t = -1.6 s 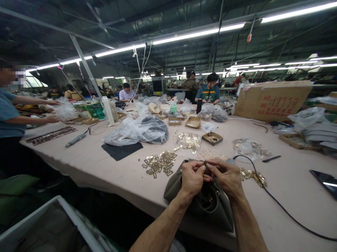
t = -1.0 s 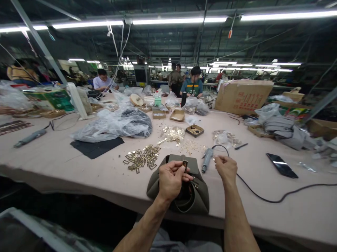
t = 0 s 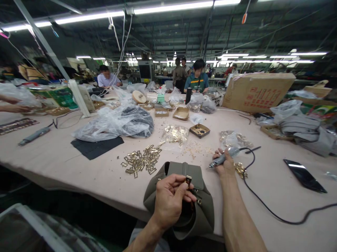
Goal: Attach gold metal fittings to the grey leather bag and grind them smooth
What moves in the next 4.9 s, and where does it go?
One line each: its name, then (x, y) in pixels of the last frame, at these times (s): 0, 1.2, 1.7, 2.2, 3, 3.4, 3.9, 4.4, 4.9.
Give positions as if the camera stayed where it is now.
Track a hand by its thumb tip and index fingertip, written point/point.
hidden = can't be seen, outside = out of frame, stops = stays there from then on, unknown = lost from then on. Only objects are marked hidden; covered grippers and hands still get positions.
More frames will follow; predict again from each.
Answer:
grey leather bag: (182, 200) (187, 193) (188, 193) (188, 194) (178, 203) (172, 206) (171, 207) (170, 208) (168, 208)
grey corded rotary tool: (224, 157) (229, 154) (230, 152) (230, 152) (234, 176) hidden hidden hidden hidden
right hand: (224, 147)/(222, 151) (227, 150)/(227, 152) (226, 148)/(226, 152) (224, 148)/(225, 152) (244, 157)/(246, 161) (251, 195)/(255, 209) (212, 196)/(219, 208) (189, 202)/(197, 213) (182, 198)/(192, 217)

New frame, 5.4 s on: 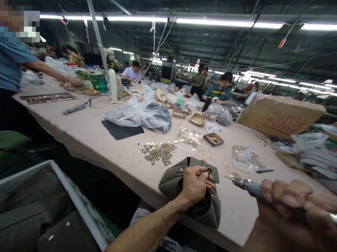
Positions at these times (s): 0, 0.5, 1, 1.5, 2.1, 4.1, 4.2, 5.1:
grey leather bag: (192, 191) (196, 190) (205, 189) (206, 185) (205, 183) (202, 197) (202, 200) (200, 204)
grey corded rotary tool: (287, 201) (284, 198) (238, 171) (234, 170) (230, 169) (290, 198) (297, 208) (295, 226)
gold metal fitting: (209, 171) (210, 174) (216, 185) (212, 182) (211, 182) (207, 168) stops
left hand: (210, 173)/(211, 174) (212, 176)/(212, 174) (212, 183)/(216, 190) (210, 182)/(214, 186) (210, 181)/(215, 185) (207, 170)/(206, 173) stops
right hand: (311, 208)/(303, 213) (279, 187)/(278, 191) (237, 163)/(238, 165) (232, 162)/(233, 165) (229, 160)/(230, 163) (299, 192)/(298, 196) (309, 200)/(308, 207) (259, 193)/(261, 201)

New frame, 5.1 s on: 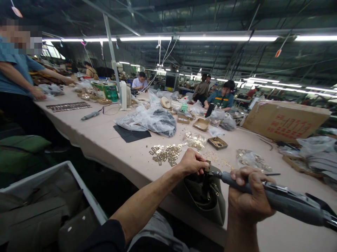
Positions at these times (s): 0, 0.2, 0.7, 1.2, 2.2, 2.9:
grey corded rotary tool: (276, 197) (275, 196) (262, 189) (259, 185) (265, 187) (257, 185)
right hand: (250, 175)/(252, 182) (246, 174)/(250, 181) (224, 170)/(228, 176) (222, 174)/(229, 184) (236, 165)/(240, 174) (218, 170)/(226, 183)

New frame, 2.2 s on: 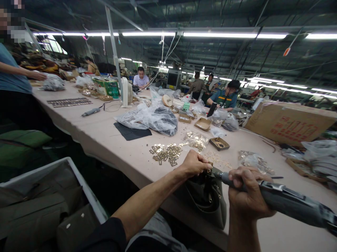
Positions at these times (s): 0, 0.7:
grey corded rotary tool: (276, 197) (268, 195)
right hand: (244, 171)/(248, 181) (224, 176)/(232, 189)

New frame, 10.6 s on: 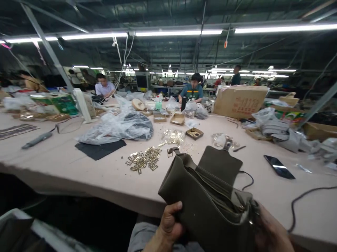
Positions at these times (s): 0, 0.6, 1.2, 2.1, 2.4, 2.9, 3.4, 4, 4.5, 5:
grey leather bag: (208, 200) (181, 180) (184, 184) (185, 183) (185, 182) (182, 181) (180, 181) (183, 178) (180, 177) (179, 179)
left hand: (182, 205)/(189, 202) (173, 192)/(171, 199) (173, 152)/(174, 155) (190, 168)/(189, 167) (169, 160)/(171, 164) (170, 182)/(172, 185) (198, 167)/(196, 175) (190, 169)/(189, 176) (190, 171)/(189, 178) (192, 167)/(190, 175)
right hand: (247, 203)/(239, 191) (199, 169)/(198, 161) (194, 163)/(193, 163) (195, 163)/(194, 161) (195, 163)/(194, 161) (195, 162)/(194, 161) (196, 163)/(195, 162) (217, 161)/(218, 162) (215, 162)/(216, 162) (215, 159)/(215, 158)

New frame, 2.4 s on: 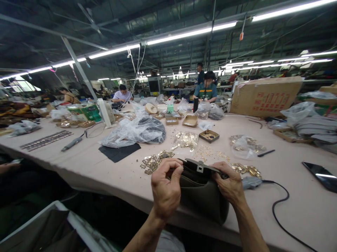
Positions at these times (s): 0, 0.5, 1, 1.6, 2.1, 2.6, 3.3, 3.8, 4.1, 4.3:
grey leather bag: (200, 190) (197, 189) (194, 190) (197, 187) (194, 185) (193, 187) (192, 193) (189, 194) stops
gold metal fitting: hidden hidden hidden hidden (234, 166) (232, 168) (208, 177) (198, 175) (198, 177) (197, 179)
left hand: (181, 167)/(183, 171) (184, 190)/(186, 193) (214, 176)/(212, 185) (205, 177)/(204, 184) (206, 179)/(204, 187) (207, 176)/(206, 184) (206, 178)/(207, 179) (204, 181)/(207, 179) (201, 183)/(207, 180) (201, 184)/(207, 180)
right hand: (211, 170)/(209, 168) (211, 169)/(209, 167) (212, 170)/(210, 169) (238, 167)/(239, 168) (235, 169)/(236, 169) (235, 166)/(235, 165) (212, 174)/(215, 168) (201, 172)/(203, 169) (200, 173)/(201, 170) (199, 174)/(199, 171)

